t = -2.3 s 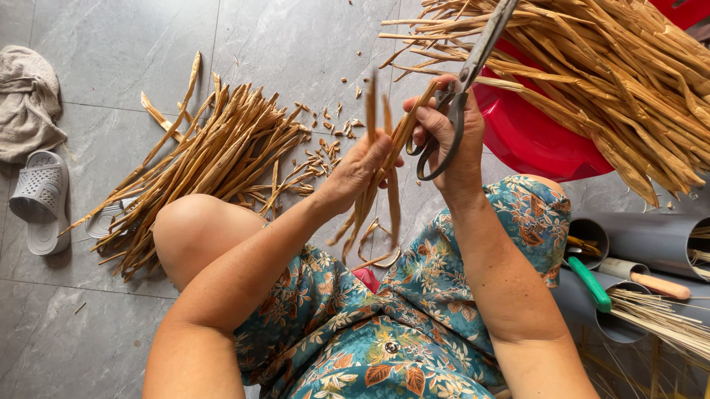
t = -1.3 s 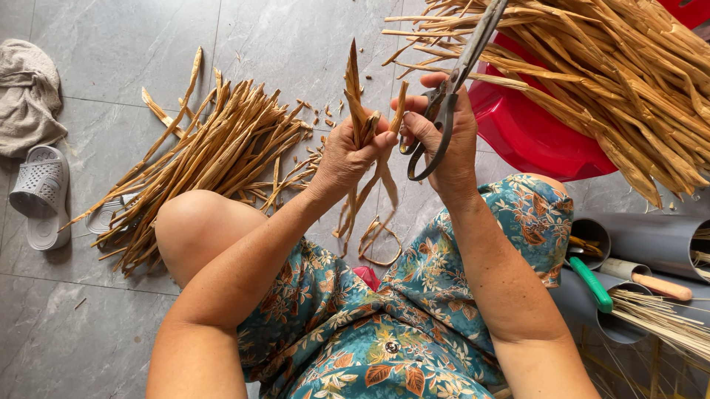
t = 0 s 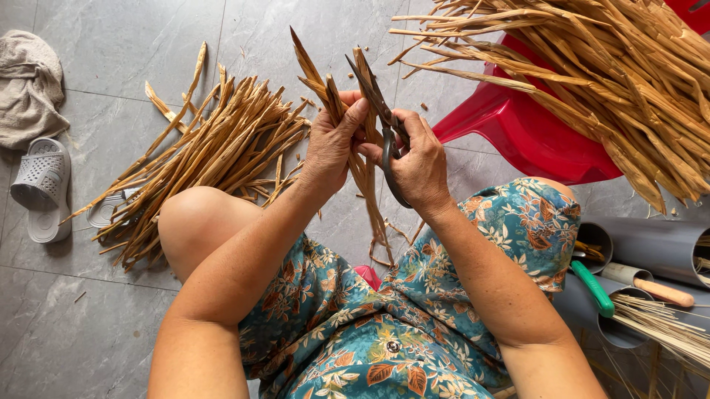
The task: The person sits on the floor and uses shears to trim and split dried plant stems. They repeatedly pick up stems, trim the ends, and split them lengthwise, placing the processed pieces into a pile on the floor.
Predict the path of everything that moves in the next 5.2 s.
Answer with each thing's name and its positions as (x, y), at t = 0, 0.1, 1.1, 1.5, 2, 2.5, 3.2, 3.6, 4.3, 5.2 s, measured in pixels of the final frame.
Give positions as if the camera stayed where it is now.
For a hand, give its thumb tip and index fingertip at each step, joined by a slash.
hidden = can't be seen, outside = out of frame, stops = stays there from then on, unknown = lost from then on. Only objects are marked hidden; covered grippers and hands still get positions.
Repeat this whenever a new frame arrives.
metal shears with black handles: (387, 120) (387, 120) (392, 117) (405, 117) (403, 99) (422, 84) (455, 85) (456, 83) (393, 121) (393, 118)
small bunch of dried stems: (353, 144) (352, 144) (358, 150) (363, 150) (377, 161) (378, 168) (381, 161) (375, 159) (351, 148) (352, 148)
left hand: (358, 105)/(364, 102) (358, 104)/(364, 101) (368, 112)/(373, 113) (375, 120)/(380, 121) (397, 144)/(393, 137) (393, 138)/(392, 135) (378, 119)/(386, 133) (394, 136)/(390, 129) (363, 106)/(361, 104) (365, 108)/(363, 106)
right hand: (359, 150)/(388, 117) (360, 149)/(387, 119) (364, 144)/(391, 117) (377, 133)/(397, 120) (383, 125)/(399, 98) (397, 114)/(418, 85) (427, 115)/(431, 83) (415, 115)/(434, 80) (368, 151)/(393, 112) (370, 143)/(384, 127)

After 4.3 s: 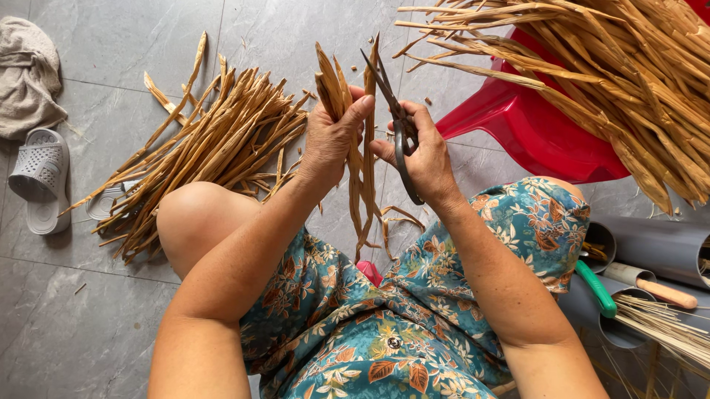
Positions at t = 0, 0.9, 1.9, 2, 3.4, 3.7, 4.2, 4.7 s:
metal shears with black handles: (397, 116) (397, 114) (391, 118) (392, 118) (455, 80) (556, 96) outside outside
small bunch of dried stems: (354, 144) (355, 144) (355, 144) (355, 145) (392, 162) (369, 100) outside hidden
left hand: (368, 101)/(365, 99) (369, 103)/(367, 101) (368, 101)/(368, 101) (370, 103)/(369, 101) (406, 157)/(409, 146) (388, 85)/(396, 78) outside (698, 110)/outside
right hand: (371, 148)/(397, 108) (374, 139)/(388, 123) (365, 144)/(385, 126) (369, 143)/(385, 127) (426, 109)/(454, 80) (522, 110)/(546, 89) (673, 163)/(684, 146) (709, 174)/outside

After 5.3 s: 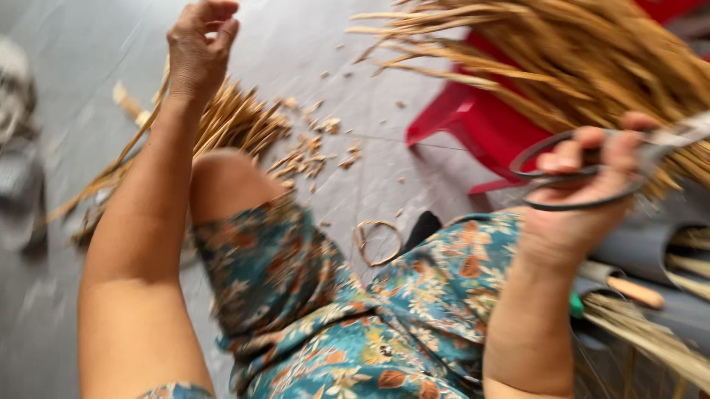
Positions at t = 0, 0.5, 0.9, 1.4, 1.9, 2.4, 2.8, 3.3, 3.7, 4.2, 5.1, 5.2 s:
metal shears with black handles: (638, 155) (554, 138) (515, 125) (488, 85) (368, 88) (376, 100) (336, 116) (360, 98) (425, 71) (398, 75) (359, 120) (359, 120)
small bunch of dried stems: hidden hidden hidden (172, 164) (296, 11) (354, 115) (320, 130) (293, 117) (328, 150) (327, 151) (311, 139) (309, 140)
left hand: (239, 20)/(238, 4) (147, 173)/(147, 171) (201, 168)/(187, 157) (187, 151)/(175, 145) (273, 81)/(280, 80) (328, 120)/(335, 82) (325, 99)/(341, 95) (299, 91)/(322, 82) (352, 147)/(371, 137) (343, 135)/(359, 128) (322, 120)/(324, 100) (320, 116)/(321, 99)
right hand: (633, 141)/(628, 134) (589, 110)/(577, 123) (529, 94)/(531, 94) (466, 77)/(475, 68) (357, 107)/(358, 85) (330, 134)/(354, 88) (309, 152)/(349, 75) (344, 124)/(362, 79) (386, 98)/(414, 65) (363, 109)/(389, 78) (333, 148)/(348, 117) (331, 151)/(347, 119)

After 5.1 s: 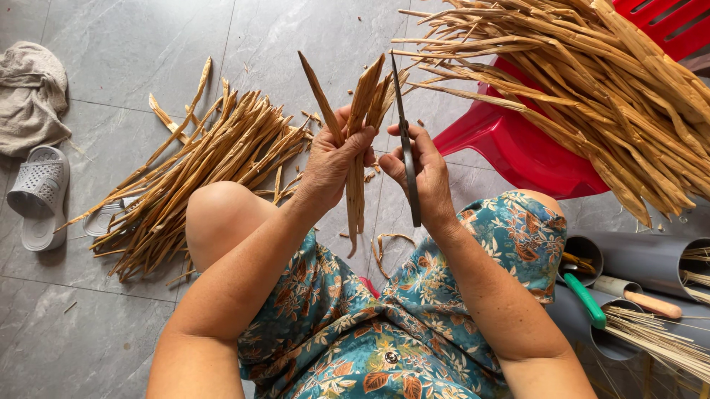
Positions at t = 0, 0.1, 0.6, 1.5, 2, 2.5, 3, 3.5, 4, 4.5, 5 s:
metal shears with black handles: (404, 133) (404, 133) (397, 138) (450, 105) (450, 106) (451, 105) (442, 105) (411, 135) (399, 130) (401, 135) (390, 141)
small bunch of dried stems: (355, 150) (354, 150) (355, 149) (374, 167) (375, 166) (373, 165) (372, 165) (357, 160) (363, 162) (351, 156) (353, 158)
left hand: (368, 132)/(370, 114) (366, 128)/(367, 113) (367, 126)/(373, 115) (401, 157)/(406, 135) (379, 136)/(395, 145) (392, 148)/(392, 144) (391, 145)/(394, 144) (364, 126)/(366, 125) (381, 137)/(376, 127) (361, 122)/(363, 115) (362, 123)/(365, 120)
right hand: (380, 158)/(392, 131) (378, 160)/(390, 133) (371, 161)/(386, 130) (410, 123)/(433, 101) (412, 129)/(425, 101) (419, 133)/(423, 99) (403, 133)/(419, 102) (386, 156)/(400, 124) (378, 158)/(388, 126) (378, 163)/(398, 126) (367, 173)/(389, 132)

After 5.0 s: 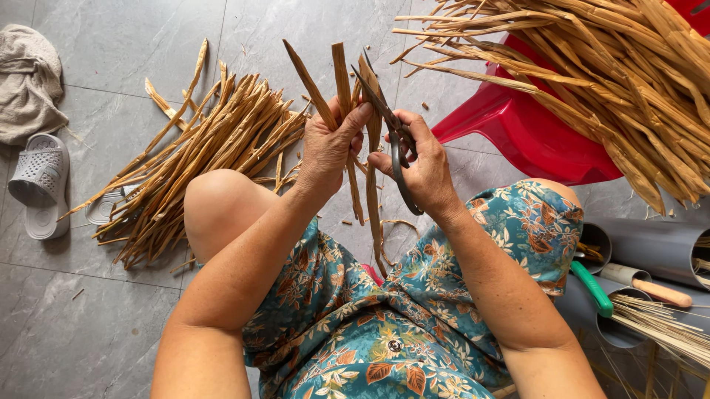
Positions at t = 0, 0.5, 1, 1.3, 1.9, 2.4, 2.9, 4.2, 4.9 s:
metal shears with black handles: (394, 126) (395, 126) (403, 126) (422, 111) (437, 95) (424, 92) (440, 95) (413, 107) (418, 89)
small bunch of dried stems: (355, 144) (358, 150) (361, 155) (370, 155) (388, 159) (359, 139) (366, 148) (352, 138) (387, 141)
left hand: (365, 108)/(368, 104) (370, 114)/(374, 114) (375, 123)/(379, 120) (390, 134)/(400, 131) (388, 146)/(402, 149) (356, 112)/(363, 130) (395, 131)/(393, 122) (372, 114)/(376, 111) (392, 152)/(402, 125)
right hand: (370, 160)/(393, 117) (370, 152)/(389, 125) (381, 144)/(394, 127) (390, 133)/(411, 105) (410, 115)/(421, 89) (397, 116)/(407, 92) (408, 116)/(423, 91) (385, 127)/(397, 110) (393, 119)/(419, 89)

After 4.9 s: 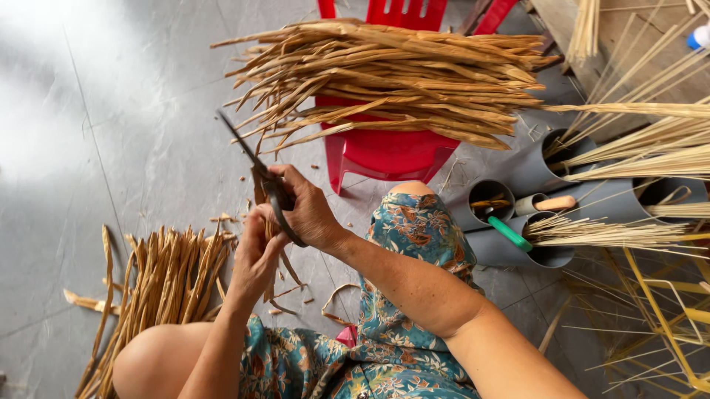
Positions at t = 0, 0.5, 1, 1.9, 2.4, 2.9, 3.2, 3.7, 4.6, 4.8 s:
metal shears with black handles: (264, 177) (354, 140) (514, 124) (461, 117) (404, 141) (366, 130) (348, 120) (334, 131) (280, 155) (299, 142)
small bunch of dried stems: (268, 227) (196, 110) (414, 9) hidden hidden hidden hidden hidden hidden hidden
small bunch of dried stems: hidden hidden hidden hidden hidden hidden (155, 321) (124, 336) (244, 191) (282, 198)
left hand: (281, 232)/(275, 207) (205, 100)/(208, 108) (461, 19)/(470, 3) unknown
right hand: (259, 210)/(267, 176) (343, 168)/(348, 134) (495, 131)/(495, 110) (476, 107)/(458, 102) (412, 111)/(403, 125) (369, 115)/(364, 115) (347, 118)/(344, 122) (324, 127)/(324, 131) (273, 182)/(274, 156) (273, 176)/(280, 149)

